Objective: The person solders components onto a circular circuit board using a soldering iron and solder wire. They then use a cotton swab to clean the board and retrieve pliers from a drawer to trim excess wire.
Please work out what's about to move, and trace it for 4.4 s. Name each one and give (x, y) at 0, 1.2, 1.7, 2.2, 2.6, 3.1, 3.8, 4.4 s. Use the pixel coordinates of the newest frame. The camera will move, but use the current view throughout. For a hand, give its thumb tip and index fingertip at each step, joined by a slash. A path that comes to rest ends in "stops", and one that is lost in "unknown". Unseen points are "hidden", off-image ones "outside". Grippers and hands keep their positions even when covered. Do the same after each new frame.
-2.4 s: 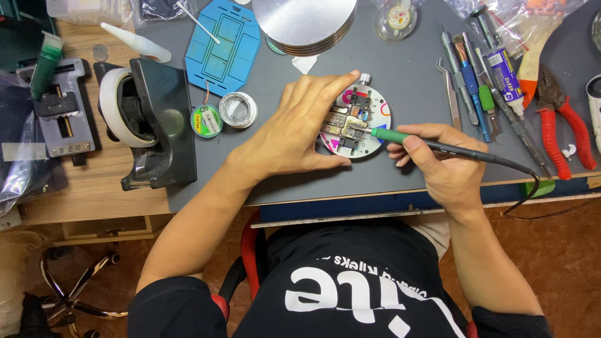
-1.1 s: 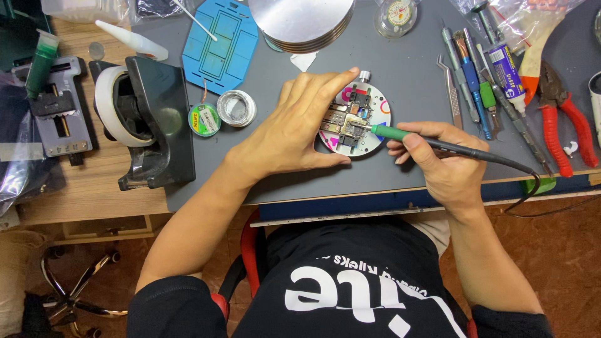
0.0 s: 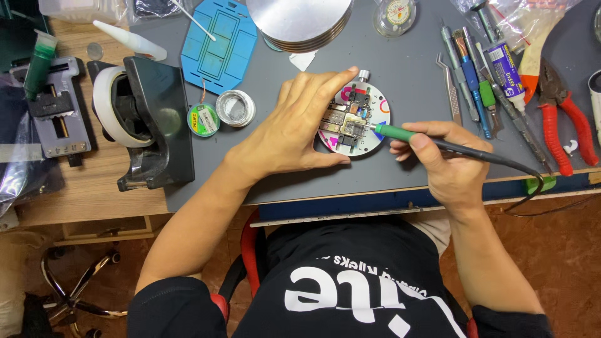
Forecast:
green and black soldering iron: (437, 144) (423, 160) stops
right hand: (413, 133)/(407, 126) (381, 148)/(394, 139) stops

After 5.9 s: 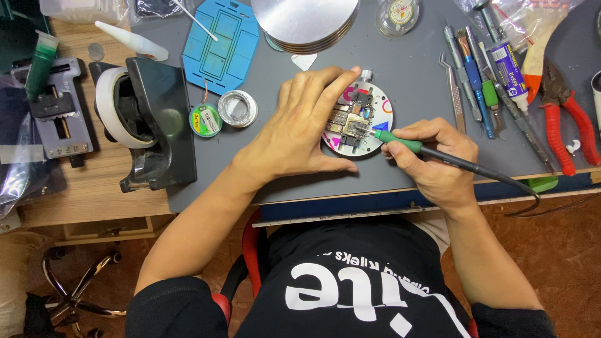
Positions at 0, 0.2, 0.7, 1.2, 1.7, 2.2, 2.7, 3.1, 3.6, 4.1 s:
green and black soldering iron: (433, 153) (446, 151) (430, 152) (429, 152) (428, 149) (429, 149) (429, 147) (434, 147) stops
left hand: (361, 174)/(354, 72) (353, 161)/(354, 73) (353, 163)/(352, 74) stops
right hand: (392, 145)/(399, 136) (404, 146)/(412, 130) (392, 142)/(395, 131) (389, 143)/(392, 132) (391, 141)/(393, 129) (389, 142)/(391, 131) (389, 142)/(391, 131) (397, 138)/(399, 128) (394, 137)/(395, 126) (393, 136)/(394, 125)

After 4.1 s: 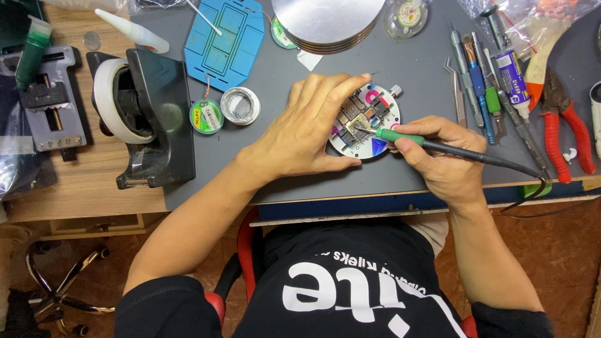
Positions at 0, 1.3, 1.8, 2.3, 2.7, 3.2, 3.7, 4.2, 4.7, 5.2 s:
green and black soldering iron: (437, 147) (436, 147) (437, 148) (436, 148) (435, 150) (435, 149) (434, 178) (415, 183) stops
right hand: (398, 139)/(398, 128) (400, 139)/(402, 130) (401, 138)/(403, 129) (399, 140)/(403, 130) (397, 141)/(400, 131) (399, 141)/(401, 131) (391, 165)/(401, 146) (380, 165)/(385, 152) stops

